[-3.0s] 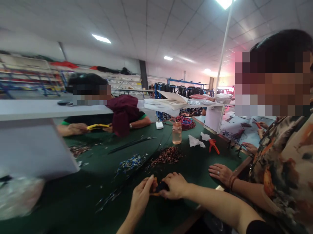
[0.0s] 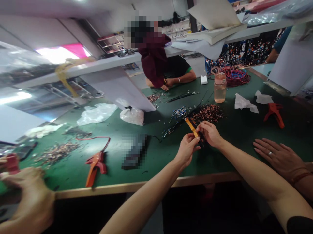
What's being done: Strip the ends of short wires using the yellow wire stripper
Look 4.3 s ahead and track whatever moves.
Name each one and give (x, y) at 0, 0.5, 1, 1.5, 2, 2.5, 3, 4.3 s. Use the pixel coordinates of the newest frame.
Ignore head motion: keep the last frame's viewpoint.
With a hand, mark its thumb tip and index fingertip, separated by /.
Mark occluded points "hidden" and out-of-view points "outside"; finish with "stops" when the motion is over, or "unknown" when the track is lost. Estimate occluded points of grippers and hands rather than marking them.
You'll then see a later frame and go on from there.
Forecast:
yellow and blue wire stripper: (194, 131) (189, 125) (183, 123) (179, 126) (173, 124) (184, 128) (187, 130) (188, 133)
left hand: (200, 137)/(196, 135) (196, 137)/(192, 128) (189, 137)/(187, 127) (183, 136)/(186, 125) (175, 136)/(183, 120) (188, 140)/(193, 137) (187, 145)/(197, 136) (190, 145)/(197, 142)
right hand: (198, 125)/(201, 128) (197, 126)/(200, 132) (191, 131)/(198, 135) (190, 134)/(198, 138) (204, 116)/(210, 119) (218, 115)/(217, 118) stops

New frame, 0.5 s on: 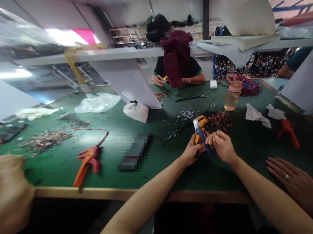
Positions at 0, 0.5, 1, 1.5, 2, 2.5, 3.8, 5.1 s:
yellow and blue wire stripper: (200, 131) (193, 129) (190, 132) (185, 129) (194, 134) (198, 138) (199, 141) (196, 136)
left hand: (206, 146)/(202, 135) (199, 145)/(197, 133) (195, 144)/(198, 132) (187, 144)/(196, 126) (200, 149)/(204, 145) (198, 155)/(208, 145) (202, 156)/(208, 152) (200, 151)/(206, 147)
right hand: (213, 136)/(214, 143) (203, 139)/(209, 144) (201, 142)/(208, 147) (220, 125)/(225, 129) (235, 126)/(231, 129) stops

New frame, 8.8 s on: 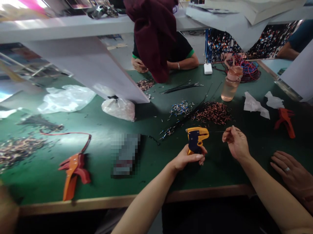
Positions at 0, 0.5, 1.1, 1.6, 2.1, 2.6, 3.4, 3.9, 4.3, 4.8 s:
yellow and blue wire stripper: (195, 140) (188, 134) (191, 134) (188, 132) (192, 135) (192, 135) (181, 130) (181, 131) (177, 130) (180, 130)
short black wire: (228, 131) (232, 131) (232, 139) (231, 141) (231, 144) (228, 149) (229, 137) (231, 149) (230, 116) (241, 146)
left hand: (202, 158)/(206, 154) (199, 147)/(201, 144) (202, 149)/(203, 138) (200, 147)/(200, 136) (203, 151)/(204, 139) (203, 150)/(203, 141) (191, 140)/(195, 136) (192, 141)/(197, 136) (189, 138)/(191, 133) (189, 137)/(191, 133)
right hand: (231, 126)/(226, 131) (233, 126)/(226, 130) (226, 137)/(220, 136) (224, 140)/(218, 139) (222, 143)/(216, 141) (218, 148)/(211, 147) (222, 134)/(217, 134) (220, 132)/(217, 124) (216, 112)/(214, 107) (223, 129)/(220, 130)

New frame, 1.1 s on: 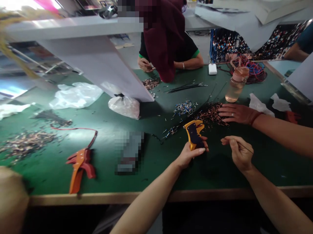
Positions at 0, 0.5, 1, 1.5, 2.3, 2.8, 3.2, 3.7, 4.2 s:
yellow and blue wire stripper: (194, 134) (191, 133) (196, 135) (195, 135) (184, 130) (185, 131) (181, 130) (184, 130) (189, 134)
short black wire: (236, 141) (235, 144) (235, 146) (232, 151) (233, 139) (235, 151) (234, 118) (244, 148) (232, 161)
left hand: (205, 151)/(206, 139) (203, 148)/(203, 137) (206, 152)/(207, 140) (206, 151)/(206, 142) (195, 141)/(198, 136) (195, 141)/(200, 136) (192, 138)/(194, 133) (193, 138)/(194, 133) (196, 143)/(196, 133)
right hand: (230, 139)/(224, 138) (228, 142)/(222, 141) (226, 145)/(220, 143) (222, 149)/(215, 149) (225, 135)/(220, 136) (223, 133)/(221, 125) (219, 113)/(218, 108) (226, 131)/(223, 131) (209, 152)/(204, 142)

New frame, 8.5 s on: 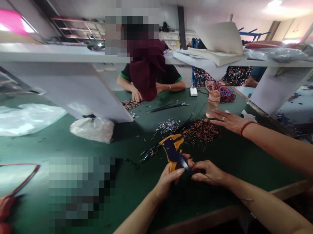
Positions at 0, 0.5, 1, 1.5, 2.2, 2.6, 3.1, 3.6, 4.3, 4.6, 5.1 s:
yellow and blue wire stripper: (174, 152) (173, 144) (179, 155) (184, 158) (182, 158) (177, 153) (165, 149) (161, 147) (175, 151) (178, 153) (184, 156)
short black wire: (231, 192) (218, 143) (211, 146) (211, 146) (211, 147) (211, 146) (208, 147) (215, 140) (208, 150) (215, 148) (212, 157)
left hand: (181, 169)/(186, 157) (182, 166)/(186, 148) (182, 174)/(192, 160) (186, 183)/(195, 167) (188, 177)/(192, 172) (186, 169)/(186, 169) (176, 166)/(182, 152) (174, 162)/(179, 152) (182, 170)/(188, 153) (185, 173)/(191, 156) (191, 178)/(195, 161)
right hand: (190, 180)/(191, 179) (216, 141)/(210, 141) (215, 142)/(211, 145) (214, 142)/(211, 145) (213, 142)/(211, 146) (213, 143)/(210, 145) (209, 147)/(205, 148) (215, 139)/(212, 141) (203, 151)/(201, 151) (209, 148)/(206, 150) (203, 157)/(199, 160)

